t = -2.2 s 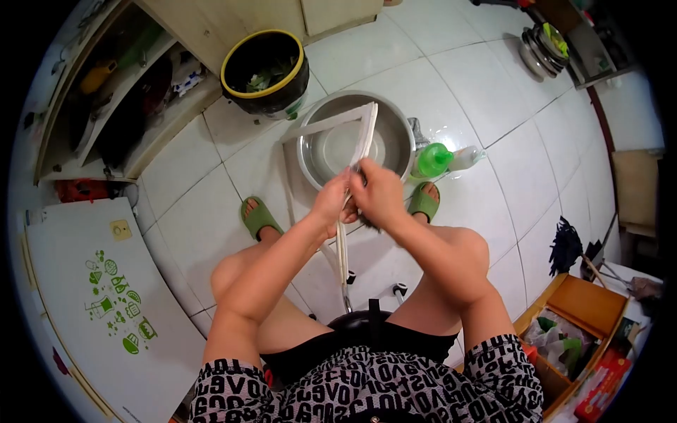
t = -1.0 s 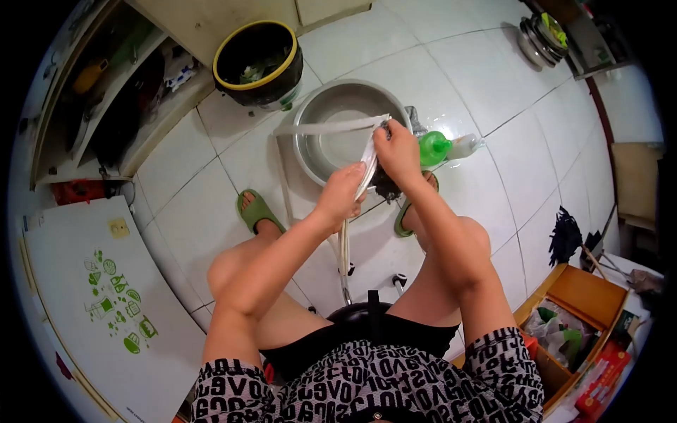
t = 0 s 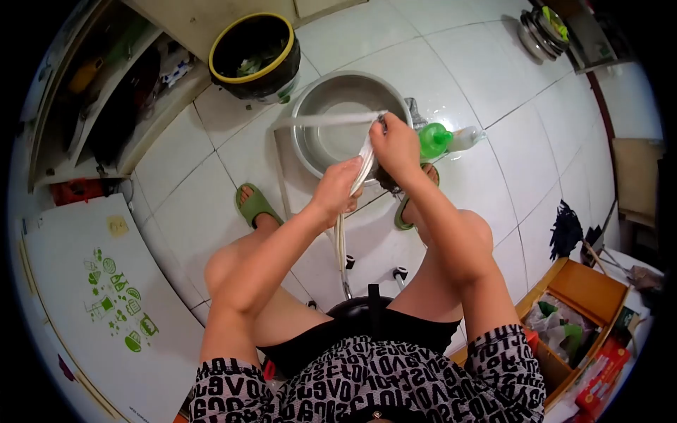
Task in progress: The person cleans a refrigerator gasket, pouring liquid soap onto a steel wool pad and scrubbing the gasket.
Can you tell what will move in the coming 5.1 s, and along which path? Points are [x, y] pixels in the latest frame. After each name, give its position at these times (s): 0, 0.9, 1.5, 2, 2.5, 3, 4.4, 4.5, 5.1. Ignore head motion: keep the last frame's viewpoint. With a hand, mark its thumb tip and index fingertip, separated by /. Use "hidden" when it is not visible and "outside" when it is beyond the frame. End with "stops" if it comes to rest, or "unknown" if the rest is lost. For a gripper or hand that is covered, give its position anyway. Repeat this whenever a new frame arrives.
white refrigerator gasket: [326, 182] [325, 162] [326, 158] [322, 163] [322, 169] stops
steel wool pad: [386, 172] [376, 179] [382, 165] [372, 152] [374, 171] [373, 173] [372, 178] [367, 183] [374, 169]
left hand: [359, 157]/[364, 173] [352, 141]/[361, 155] [360, 153]/[370, 160] [348, 146]/[355, 149] [349, 146]/[355, 154] [349, 153]/[353, 162] [350, 150]/[360, 156] [346, 150]/[355, 156] [353, 153]/[360, 156]
right hand: [375, 123]/[382, 129] [355, 136]/[356, 138] [370, 119]/[366, 128] [358, 131]/[365, 128] [361, 133]/[367, 136] [363, 134]/[370, 140] [359, 130]/[363, 136] [354, 137]/[357, 144] [363, 128]/[369, 132]

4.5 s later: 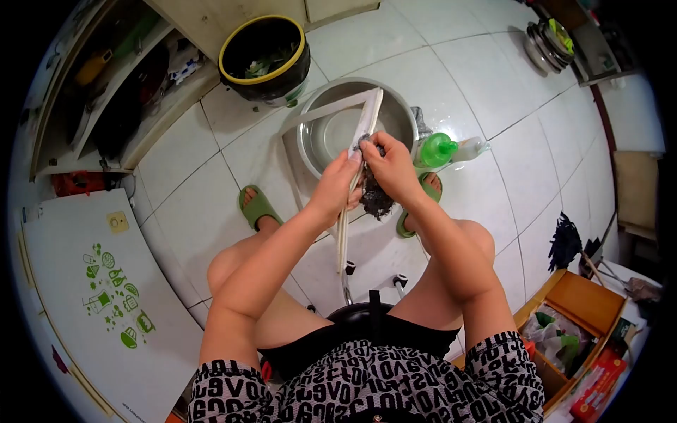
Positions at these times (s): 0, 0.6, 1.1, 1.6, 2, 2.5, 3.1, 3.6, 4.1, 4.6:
white refrigerator gasket: [331, 171] [334, 174] [334, 173] [335, 175] [337, 180] [332, 172] [336, 176] [315, 155] [330, 141] [328, 143]
steel wool pad: [374, 190] [382, 177] [374, 193] [380, 183] [391, 172] [373, 183] [372, 188] [374, 203] [377, 193] [372, 179]
left hand: [356, 157]/[364, 163] [363, 161]/[369, 163] [358, 158]/[365, 162] [358, 163]/[365, 167] [361, 165]/[369, 171] [351, 155]/[366, 151] [354, 155]/[365, 160] [324, 127]/[336, 119] [353, 149]/[371, 154] [346, 148]/[356, 161]
right hand: [364, 144]/[366, 151] [373, 136]/[378, 140] [368, 148]/[373, 152] [376, 137]/[380, 145] [386, 124]/[391, 132] [365, 148]/[373, 150] [366, 151]/[372, 152] [348, 168]/[357, 170] [367, 142]/[373, 147] [362, 168]/[361, 156]

